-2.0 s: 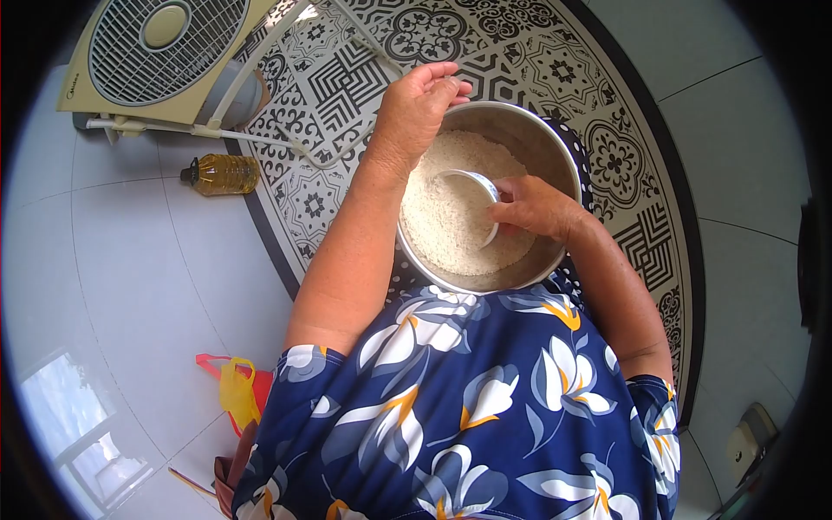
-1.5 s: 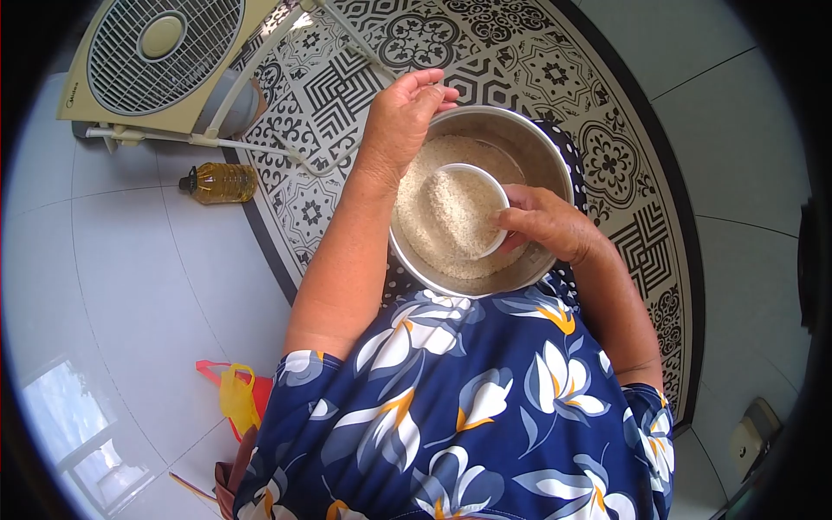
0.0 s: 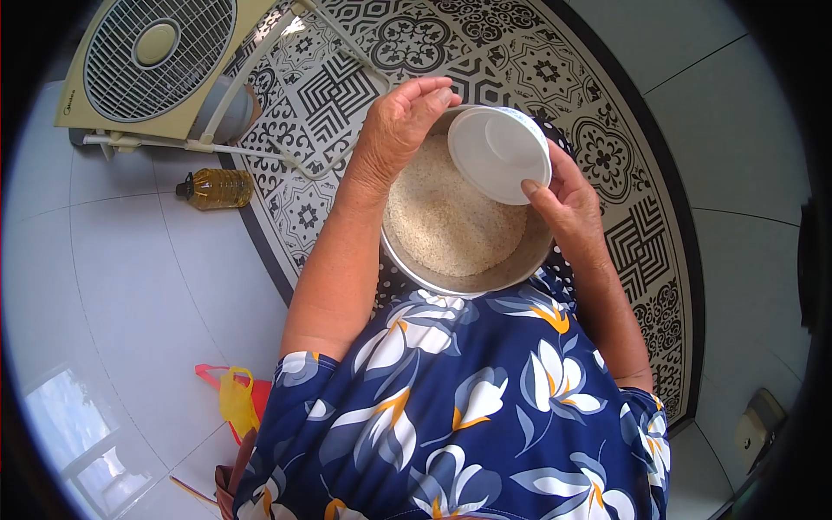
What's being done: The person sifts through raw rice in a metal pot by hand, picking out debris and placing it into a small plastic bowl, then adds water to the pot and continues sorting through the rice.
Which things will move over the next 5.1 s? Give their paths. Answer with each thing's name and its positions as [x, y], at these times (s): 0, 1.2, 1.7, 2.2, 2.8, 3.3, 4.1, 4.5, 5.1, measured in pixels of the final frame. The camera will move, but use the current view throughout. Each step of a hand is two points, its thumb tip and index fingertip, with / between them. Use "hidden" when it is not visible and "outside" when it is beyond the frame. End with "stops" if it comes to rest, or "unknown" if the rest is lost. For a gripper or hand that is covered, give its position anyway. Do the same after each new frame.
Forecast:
small white plastic bowl: [499, 155] [416, 71] [420, 74] [422, 75] [422, 76] [423, 75] stops
left hand: [449, 93]/[450, 85] [397, 83]/[403, 74] [402, 84]/[408, 74] [406, 85]/[410, 74] stops
right hand: [524, 186]/[534, 140] [486, 216]/[484, 209] [472, 207]/[459, 217] [491, 188]/[449, 206] [504, 175]/[453, 196] [503, 174]/[461, 190] [443, 245]/[437, 207] [455, 197]/[463, 194] [448, 209]/[442, 189]

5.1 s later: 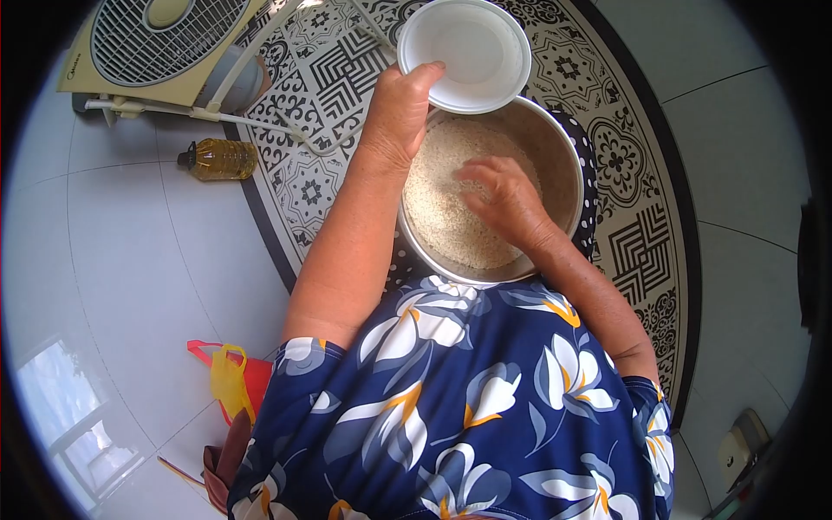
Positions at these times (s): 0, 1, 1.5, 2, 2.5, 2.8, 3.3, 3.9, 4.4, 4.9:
right hand: [466, 195]/[462, 174] [495, 155]/[481, 167] [497, 159]/[473, 169] [471, 151]/[481, 137] [443, 231]/[431, 209] [498, 249]/[493, 240] [507, 230]/[500, 208] [422, 194]/[422, 185] [500, 184]/[485, 191] [513, 178]/[477, 190]

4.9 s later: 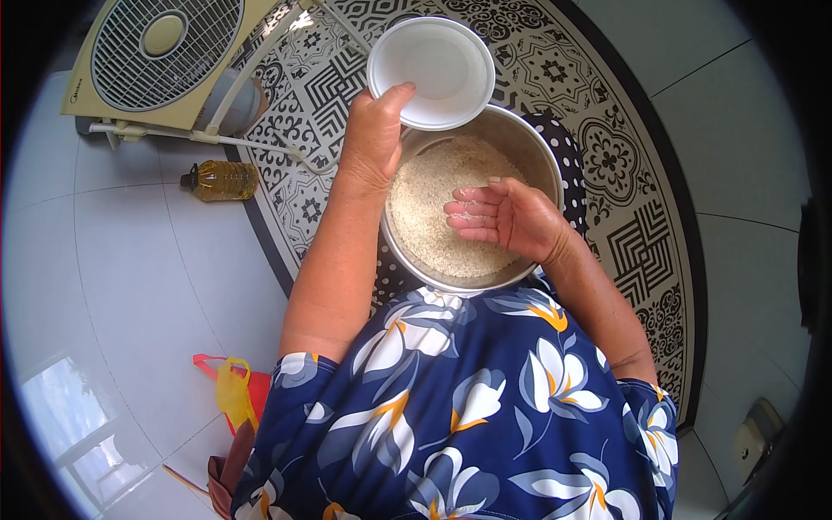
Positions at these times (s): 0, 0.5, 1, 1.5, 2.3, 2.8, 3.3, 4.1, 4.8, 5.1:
right hand: [492, 182]/[458, 197] [492, 187]/[458, 197] [481, 176]/[478, 162] [411, 217]/[400, 195] [479, 201]/[481, 173] [429, 242]/[413, 226] [486, 197]/[489, 172] [454, 172]/[443, 155] [461, 211]/[481, 196] [416, 213]/[417, 196]

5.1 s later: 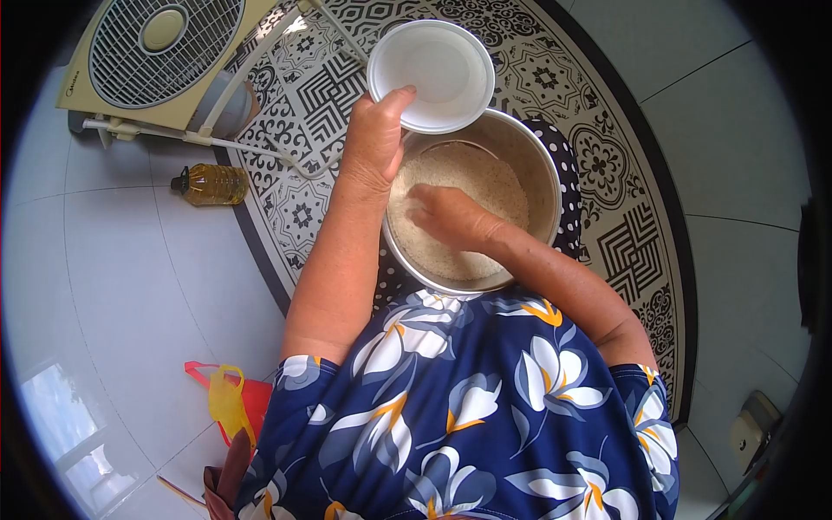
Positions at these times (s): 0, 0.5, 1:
right hand: [417, 216]/[417, 199] [461, 182]/[466, 168] [435, 241]/[441, 208]

